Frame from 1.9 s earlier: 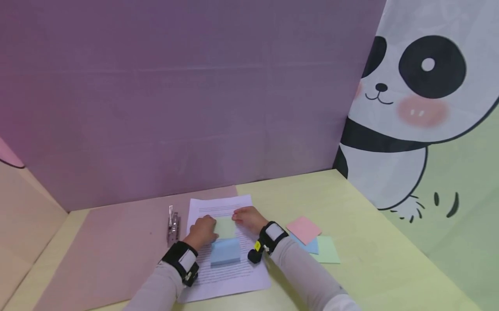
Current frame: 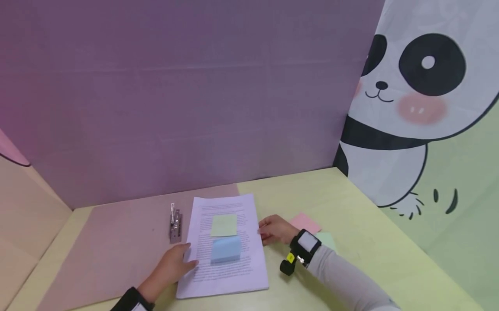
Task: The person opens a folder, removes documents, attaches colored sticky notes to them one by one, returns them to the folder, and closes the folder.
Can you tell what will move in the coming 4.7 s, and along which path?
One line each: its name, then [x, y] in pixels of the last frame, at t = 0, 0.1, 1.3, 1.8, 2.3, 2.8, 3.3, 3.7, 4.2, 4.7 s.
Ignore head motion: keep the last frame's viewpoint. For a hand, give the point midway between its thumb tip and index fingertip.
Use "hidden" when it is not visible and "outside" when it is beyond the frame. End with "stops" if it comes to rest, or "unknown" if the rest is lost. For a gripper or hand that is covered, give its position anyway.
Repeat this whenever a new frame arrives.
stack of printed documents with sticky notes: [224, 245] [223, 245] [215, 237] [213, 229] stops
left hand: [194, 253] [194, 253] [182, 250] [168, 229] [167, 214] [179, 213] [177, 211] [180, 211] [172, 208] [169, 216]
right hand: [258, 231] [258, 230] [248, 223] [245, 216] [242, 216] [241, 214] [243, 213] [242, 216] stops

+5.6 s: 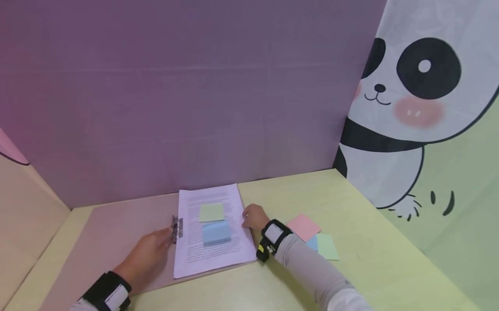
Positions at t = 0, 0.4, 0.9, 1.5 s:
left hand: [172, 235] [176, 238] [177, 244] unknown

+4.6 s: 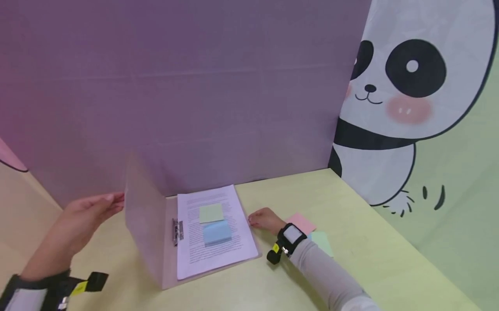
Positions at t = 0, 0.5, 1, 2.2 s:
pink folder with metal clip: [165, 234] [186, 225] [211, 234] [211, 234]
left hand: [120, 197] [175, 221] [181, 242] [196, 211]

